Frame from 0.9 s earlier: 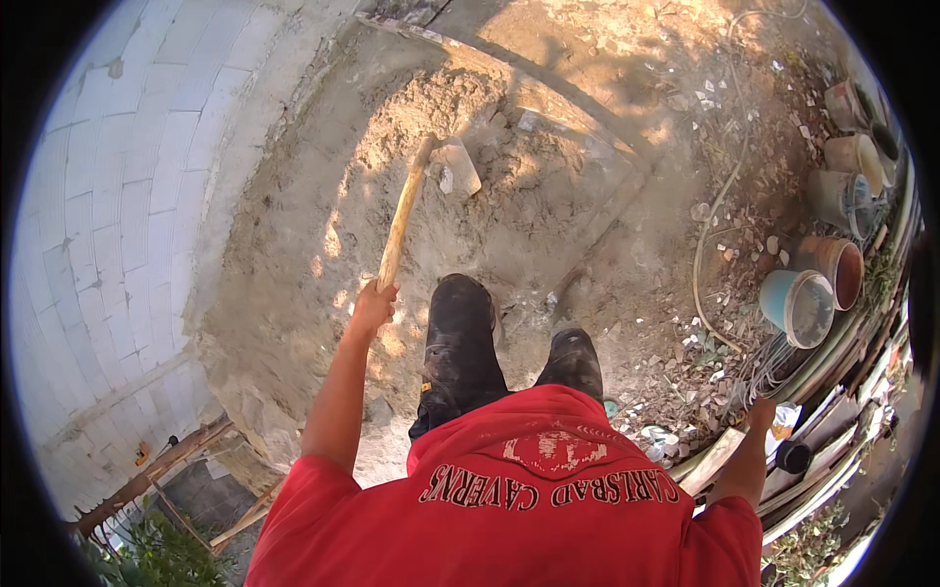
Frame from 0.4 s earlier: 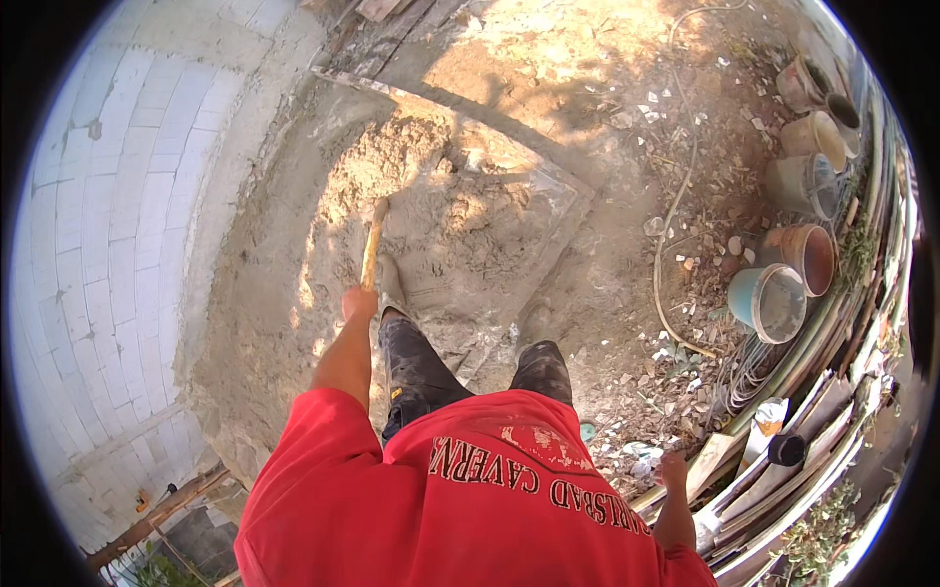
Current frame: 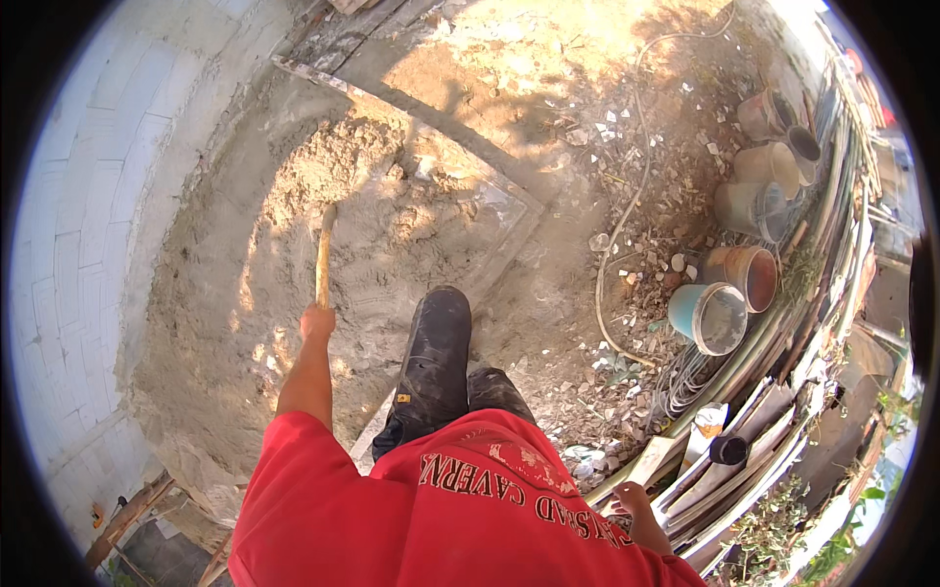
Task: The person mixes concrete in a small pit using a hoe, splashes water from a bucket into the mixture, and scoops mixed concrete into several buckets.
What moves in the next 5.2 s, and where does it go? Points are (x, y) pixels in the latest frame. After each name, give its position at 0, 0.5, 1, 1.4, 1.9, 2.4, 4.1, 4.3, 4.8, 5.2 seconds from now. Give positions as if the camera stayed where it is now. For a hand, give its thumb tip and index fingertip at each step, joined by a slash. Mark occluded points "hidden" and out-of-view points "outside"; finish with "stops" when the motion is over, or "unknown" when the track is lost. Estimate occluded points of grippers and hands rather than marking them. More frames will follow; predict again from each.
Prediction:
wooden-handled hoe: (325, 248) (341, 237) (340, 219) (348, 202) (358, 203) (348, 208) (408, 184) (435, 228) (425, 178) (418, 195)
left hand: (327, 309)/(320, 308) (357, 278)/(358, 283) (377, 232)/(378, 239) (376, 211)/(385, 220) (390, 206)/(398, 218) (386, 217)/(383, 233) (476, 84)/(482, 95) (472, 110)/(479, 118) (409, 62)/(413, 59) (446, 68)/(455, 66)
right hand: (615, 486)/(616, 488) (677, 208)/(673, 206) (706, 307)/(706, 306) (701, 112)/(699, 112) (619, 32)/(619, 34) (586, 33)/(586, 33) (427, 186)/(423, 181) (451, 226)/(444, 224) (433, 168)/(431, 168) (433, 183)/(427, 186)

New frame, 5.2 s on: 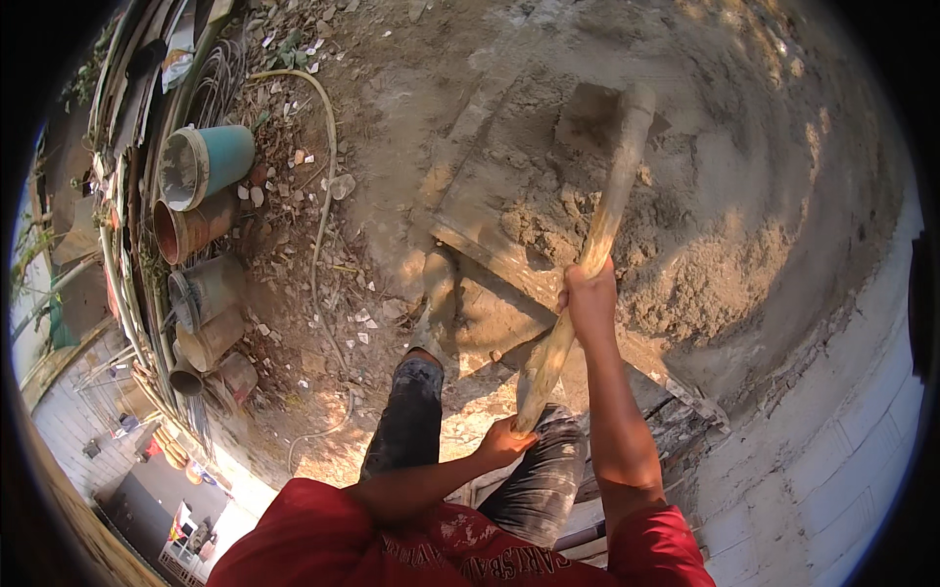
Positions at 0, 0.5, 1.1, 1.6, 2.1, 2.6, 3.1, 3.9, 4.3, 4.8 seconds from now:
wooden-handled hoe: (601, 239) (631, 299) (627, 272) (605, 216) (645, 229) (740, 341) (622, 279) (754, 287) (712, 214) (666, 242)
left hand: (545, 435)/(534, 433) (611, 489)/(601, 496) (545, 398)/(532, 376) (399, 341)/(398, 315) (609, 389)/(601, 384) (611, 474)/(602, 460) (607, 421)/(602, 409) (582, 408)/(588, 367) (622, 353)/(611, 332) (633, 377)/(622, 365)
right hand: (575, 264)/(586, 257) (614, 310)/(615, 309) (612, 262)/(614, 269) (589, 189)/(589, 197) (626, 209)/(640, 214) (724, 338)/(729, 342) (607, 254)/(602, 260) (744, 264)/(741, 268) (703, 212)/(701, 218) (653, 221)/(649, 226)

